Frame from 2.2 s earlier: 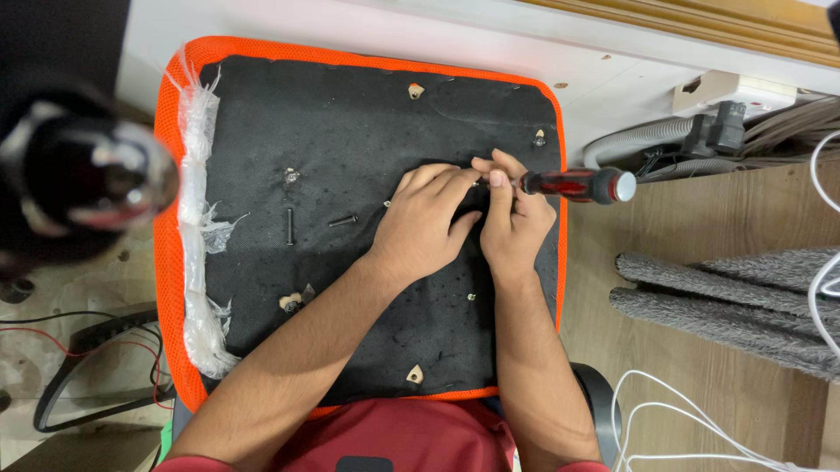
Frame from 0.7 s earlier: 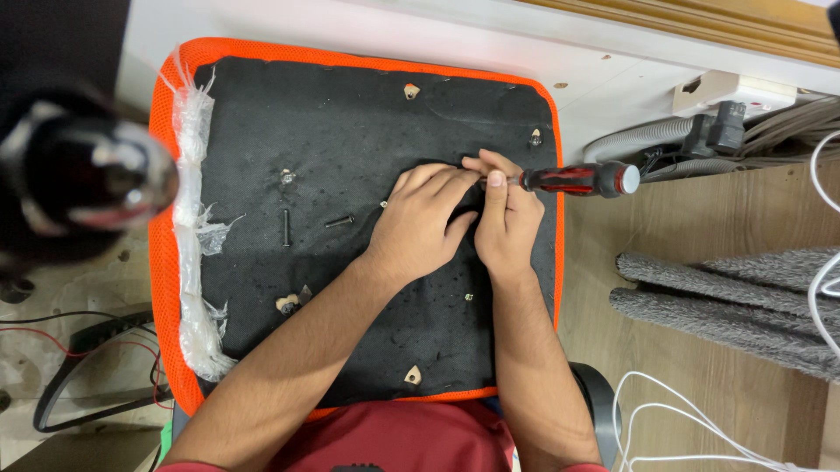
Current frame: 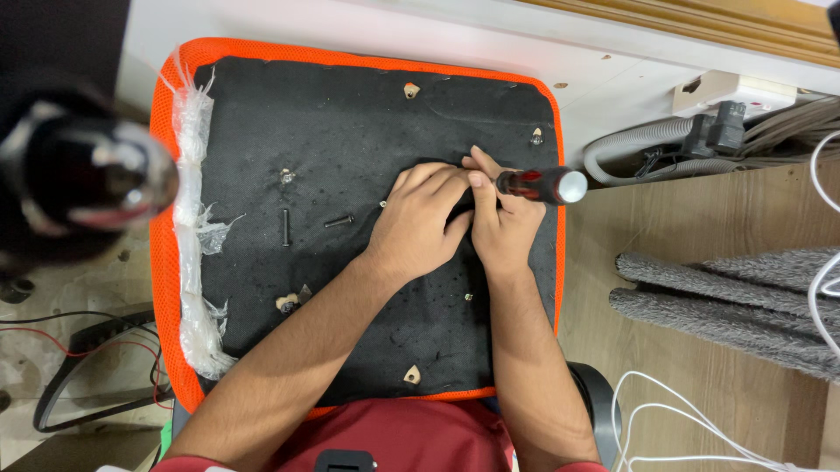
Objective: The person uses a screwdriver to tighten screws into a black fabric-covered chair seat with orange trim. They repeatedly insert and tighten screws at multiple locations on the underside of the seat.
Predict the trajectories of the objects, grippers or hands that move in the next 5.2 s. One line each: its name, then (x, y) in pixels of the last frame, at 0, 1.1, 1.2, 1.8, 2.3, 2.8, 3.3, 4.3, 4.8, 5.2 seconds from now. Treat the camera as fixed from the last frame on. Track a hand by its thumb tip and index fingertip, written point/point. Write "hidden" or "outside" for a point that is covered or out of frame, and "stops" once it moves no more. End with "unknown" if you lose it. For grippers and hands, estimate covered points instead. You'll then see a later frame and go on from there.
red and black screwdriver: (532, 185) (491, 142) (433, 145) (346, 118) (364, 120) (411, 125) (426, 133) (460, 160) (461, 160) (486, 175)
left hand: (470, 211)/(472, 178) (455, 195)/(439, 148) (446, 188)/(410, 131) (356, 129)/(328, 96) (377, 135)/(345, 95) (424, 143)/(395, 99) (439, 157)/(409, 109) (457, 190)/(444, 146) (459, 188)/(445, 146) (476, 210)/(465, 164)
right hand: (473, 169)/(474, 151) (467, 193)/(467, 215) (439, 206)/(448, 219) (460, 176)/(472, 173) (460, 179)/(464, 171) (489, 187)/(499, 185) (477, 182)/(497, 177) (530, 162)/(547, 149) (540, 158)/(546, 146) (481, 175)/(484, 154)

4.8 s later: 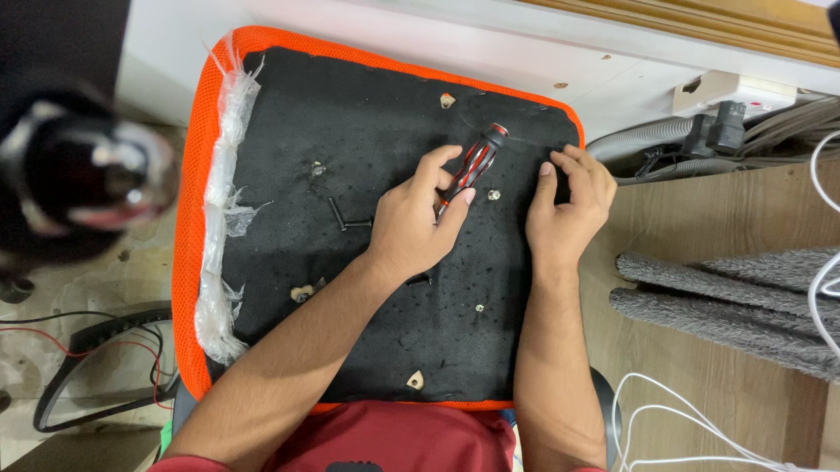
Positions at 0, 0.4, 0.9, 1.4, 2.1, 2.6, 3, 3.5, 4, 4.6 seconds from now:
red and black screwdriver: (472, 165) (496, 181) (593, 180) (667, 157) (669, 127) (650, 132) (666, 121) (651, 130) stops
left hand: (469, 193)/(457, 151) (485, 215)/(477, 169) (475, 218)/(471, 214) (473, 219)/(470, 209) (473, 218)/(472, 209) (475, 218)/(471, 207) (475, 218)/(472, 207) (476, 219)/(471, 206) (477, 223)/(471, 205) (473, 216)/(469, 205)
right hand: (548, 167)/(554, 155) (491, 181)/(494, 161) (622, 187)/(619, 149) (746, 193)/(677, 147) (760, 129)/(703, 93) (745, 129)/(674, 107) (773, 111)/(694, 107) (749, 114)/(681, 113) (732, 105)/(657, 117) (755, 131)/(685, 109)

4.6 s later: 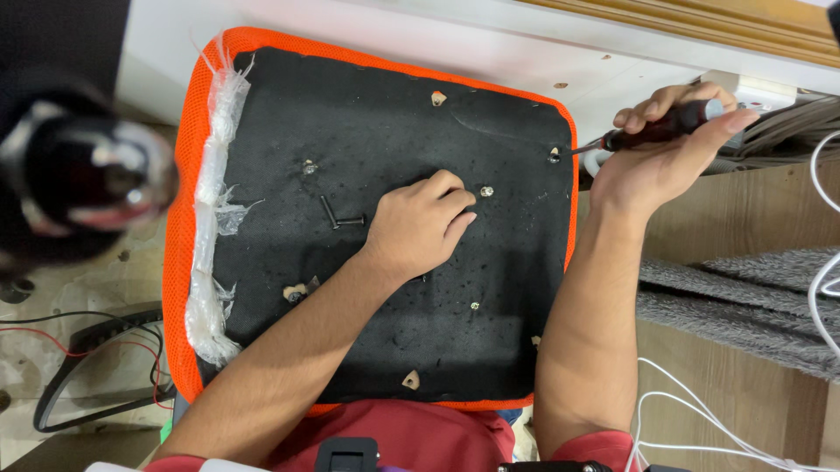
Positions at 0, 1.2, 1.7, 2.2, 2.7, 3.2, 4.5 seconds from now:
red and black screwdriver: (654, 128) (631, 109) (616, 113) (490, 207) (452, 172) (458, 171) (451, 176)
dark metal screw: (555, 157) (551, 155) (550, 154) (556, 156) hidden hidden (536, 148)
left hand: (473, 216)/(469, 205) (467, 215)/(464, 203) (464, 216)/(461, 205) (458, 214)/(443, 137) (438, 187)/(435, 182) (442, 188)/(440, 181) (433, 194)/(433, 185)
right hand: (751, 129)/(682, 108) (715, 93)/(666, 81) (687, 104)/(632, 82) (495, 232)/(498, 180) (535, 137)/(541, 139) (539, 152)/(548, 158) (533, 152)/(546, 134)

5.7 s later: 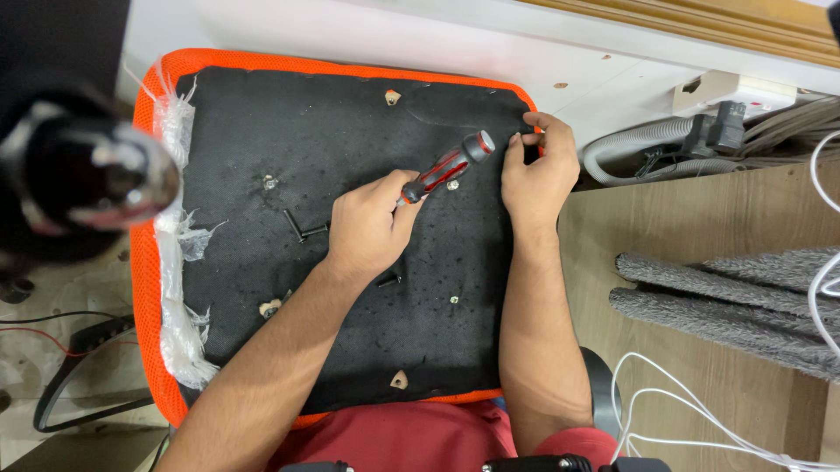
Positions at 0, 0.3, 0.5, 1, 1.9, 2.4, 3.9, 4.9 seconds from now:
right hand: (517, 140)/(530, 116) (513, 140)/(527, 118) (518, 141)/(530, 113) (519, 144)/(533, 112) (519, 140)/(535, 108) (516, 146)/(533, 105) (549, 119)/(543, 104) (563, 121)/(536, 110)

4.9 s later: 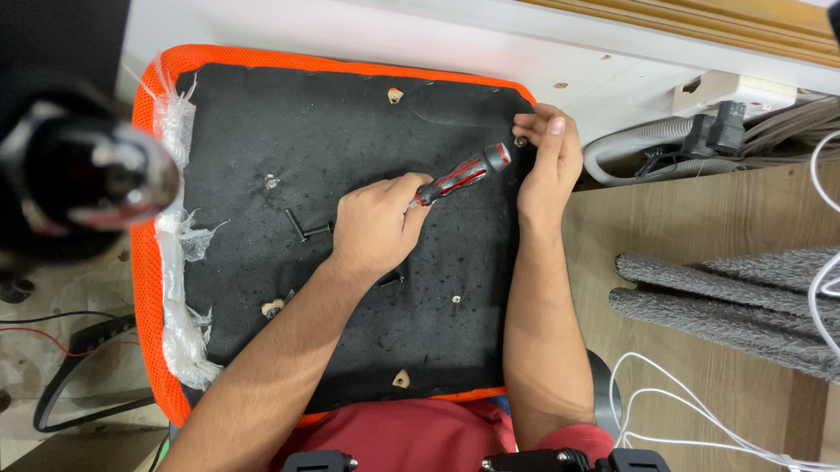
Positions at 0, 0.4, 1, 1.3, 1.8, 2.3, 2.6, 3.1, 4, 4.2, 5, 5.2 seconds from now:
right hand: (565, 120)/(537, 109) (522, 125)/(531, 109) (520, 136)/(537, 112) (515, 136)/(535, 113) (520, 137)/(533, 114) (520, 139)/(532, 108) (522, 136)/(540, 108) (523, 137)/(539, 110) (520, 140)/(552, 99) (511, 139)/(541, 106) (519, 138)/(535, 110) (519, 140)/(529, 111)

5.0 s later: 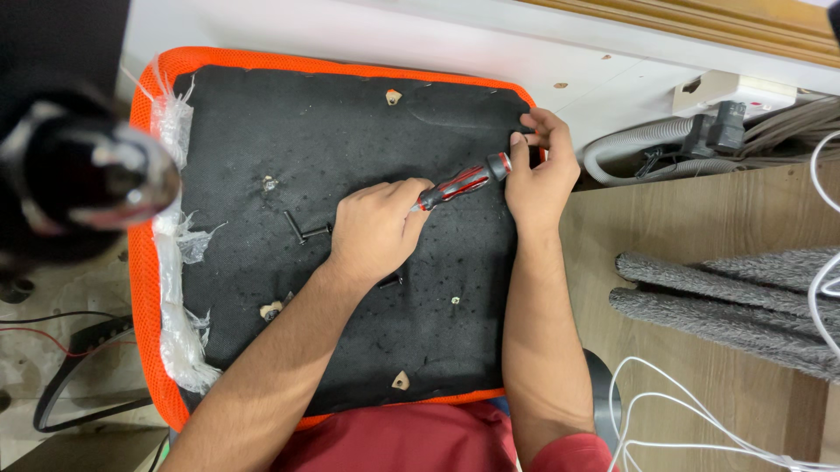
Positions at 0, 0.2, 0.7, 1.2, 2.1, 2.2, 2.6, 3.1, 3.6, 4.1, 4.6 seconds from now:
right hand: (518, 140)/(534, 112) (517, 142)/(527, 113) (516, 137)/(533, 116) (519, 145)/(528, 115) (512, 141)/(531, 114) (517, 142)/(533, 111) (514, 149)/(532, 110) (511, 141)/(550, 104) (518, 142)/(564, 97) (517, 143)/(569, 98) (516, 143)/(547, 101)

